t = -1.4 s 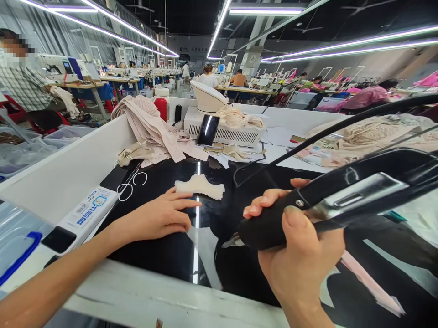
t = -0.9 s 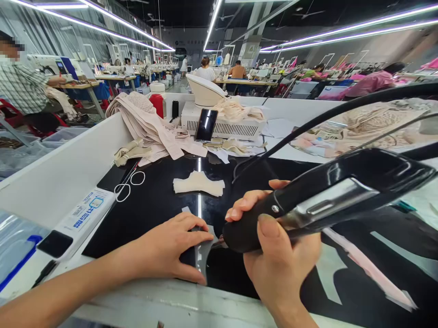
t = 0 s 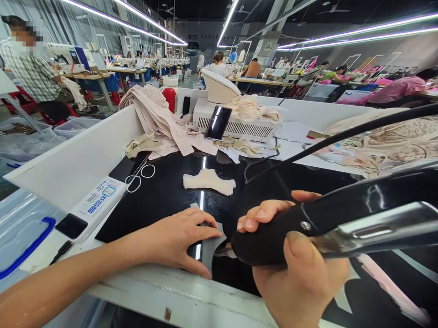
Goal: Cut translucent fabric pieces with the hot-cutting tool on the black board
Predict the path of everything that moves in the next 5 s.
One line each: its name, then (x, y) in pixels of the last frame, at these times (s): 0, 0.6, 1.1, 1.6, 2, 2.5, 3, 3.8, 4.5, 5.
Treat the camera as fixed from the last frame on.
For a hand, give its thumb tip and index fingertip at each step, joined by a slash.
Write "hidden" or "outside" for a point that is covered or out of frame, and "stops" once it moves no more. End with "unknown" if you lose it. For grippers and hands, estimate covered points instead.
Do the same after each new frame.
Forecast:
black hot-cutting tool: (342, 219) (341, 246) (380, 231) (410, 227) (368, 221) (370, 221) (362, 222) (373, 226) (362, 229) (351, 245)
translucent curved fabric piece: (209, 241) (210, 241) (221, 245) (226, 246) (226, 246) (227, 248) (227, 249) (222, 247) (222, 245) (216, 250)
left hand: (209, 276)/(226, 238) (210, 277)/(226, 239) (211, 254)/(216, 248) (214, 280)/(217, 270) (213, 281)/(217, 269) (212, 242)/(223, 246) (204, 257)/(218, 256) (205, 261)/(216, 258) (204, 277)/(224, 266) (204, 277)/(222, 266)
right hand: (285, 224)/(295, 197) (285, 239)/(296, 210) (320, 218)/(342, 200) (329, 218)/(363, 201) (294, 220)/(309, 197) (296, 216)/(314, 195) (290, 221)/(306, 198) (289, 219)/(310, 202) (285, 228)/(300, 203) (280, 245)/(289, 212)

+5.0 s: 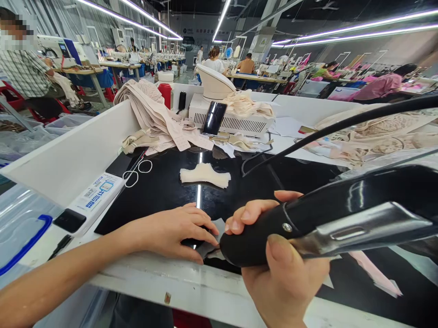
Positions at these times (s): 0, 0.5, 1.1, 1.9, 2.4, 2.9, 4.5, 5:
black hot-cutting tool: (332, 220) (392, 216) (381, 213) (379, 224) (364, 189) (356, 171) stops
translucent curved fabric piece: (213, 239) (223, 240) (221, 238) (220, 241) (217, 225) (205, 216) (204, 171) hidden
left hand: (202, 264)/(218, 253) (213, 273)/(226, 251) (212, 276)/(229, 256) (214, 245)/(225, 230) (215, 228)/(217, 219) (211, 205)/(207, 204) (223, 191)/(224, 190) (286, 269)/(288, 268)
right hand: (270, 224)/(279, 197) (321, 205)/(342, 190) (303, 207)/(326, 192) (314, 211)/(341, 194) unknown

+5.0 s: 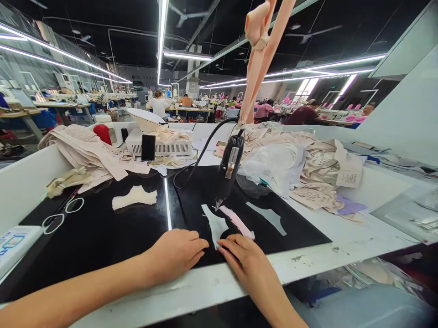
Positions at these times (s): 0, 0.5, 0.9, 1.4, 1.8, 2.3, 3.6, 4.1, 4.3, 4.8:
translucent curved fabric piece: (216, 224) (216, 224) (216, 225) (219, 225) (222, 213) (237, 189) (157, 249) (147, 246) (146, 246) (144, 250)
left hand: (201, 251)/(205, 250) (210, 247)/(212, 246) (209, 244)/(211, 249) (206, 245)/(208, 253) (210, 247)/(212, 255) (214, 250)/(215, 253) (163, 232)/(160, 236) (151, 229)/(148, 232) (149, 229)/(147, 232) (160, 227)/(156, 231)
right hand: (223, 244)/(215, 242) (223, 244)/(215, 245) (220, 245)/(212, 250) (226, 227)/(222, 232) (227, 193)/(224, 196) (248, 177)/(243, 184) (182, 240)/(179, 239) (174, 248)/(173, 254) (174, 248)/(171, 255) (175, 231)/(168, 236)

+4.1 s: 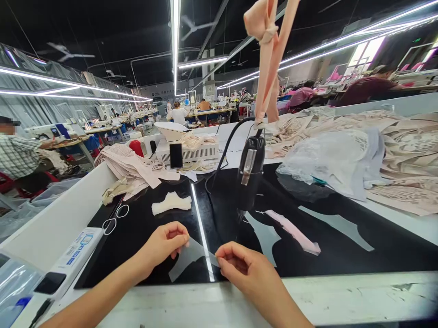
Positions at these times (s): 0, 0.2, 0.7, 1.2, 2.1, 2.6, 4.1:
translucent curved fabric piece: (191, 254) (190, 254) (193, 257) (189, 250) (195, 245) stops
left hand: (190, 237)/(187, 241) (188, 237)/(186, 240) (202, 235)/(197, 239) (195, 232)/(193, 239) (190, 251)/(195, 245) (190, 252)/(194, 246) (224, 267)/(238, 275)
right hand: (218, 260)/(217, 266) (218, 260)/(216, 267) (218, 240)/(210, 245) (207, 246)/(201, 251) (282, 224)/(285, 228) (284, 227)/(290, 231) (281, 227)/(288, 234)

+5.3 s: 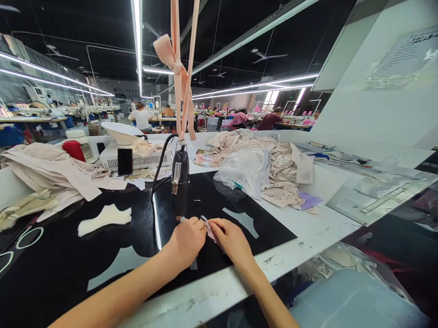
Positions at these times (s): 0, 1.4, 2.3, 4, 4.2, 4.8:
thin translucent fabric strip: (210, 231) (200, 286) (167, 284) outside (127, 311) (133, 275)
left hand: (202, 233)/(203, 234) (211, 279)/(201, 276) (169, 278)/(163, 290) (108, 283)/(112, 292) (105, 301)/(110, 311) (131, 265)/(128, 274)
right hand: (206, 222)/(207, 222) (201, 272)/(194, 271) (170, 286)/(169, 278) unknown

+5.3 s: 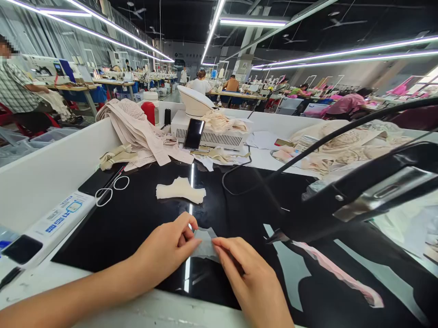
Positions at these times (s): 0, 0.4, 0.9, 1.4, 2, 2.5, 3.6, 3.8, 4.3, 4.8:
black hot-cutting tool: (359, 196) (359, 196) (359, 196) (359, 196) (359, 196) hidden (279, 188) (275, 186) (271, 186) (259, 184)
thin translucent fabric strip: (205, 246) (202, 247) (202, 247) (208, 252) (207, 251) (216, 260) stops
left hand: (198, 240)/(196, 236) (194, 241)/(189, 248) (194, 241)/(188, 247) (210, 257)/(209, 253) (213, 262)/(210, 251) (216, 275)/(208, 257) stops

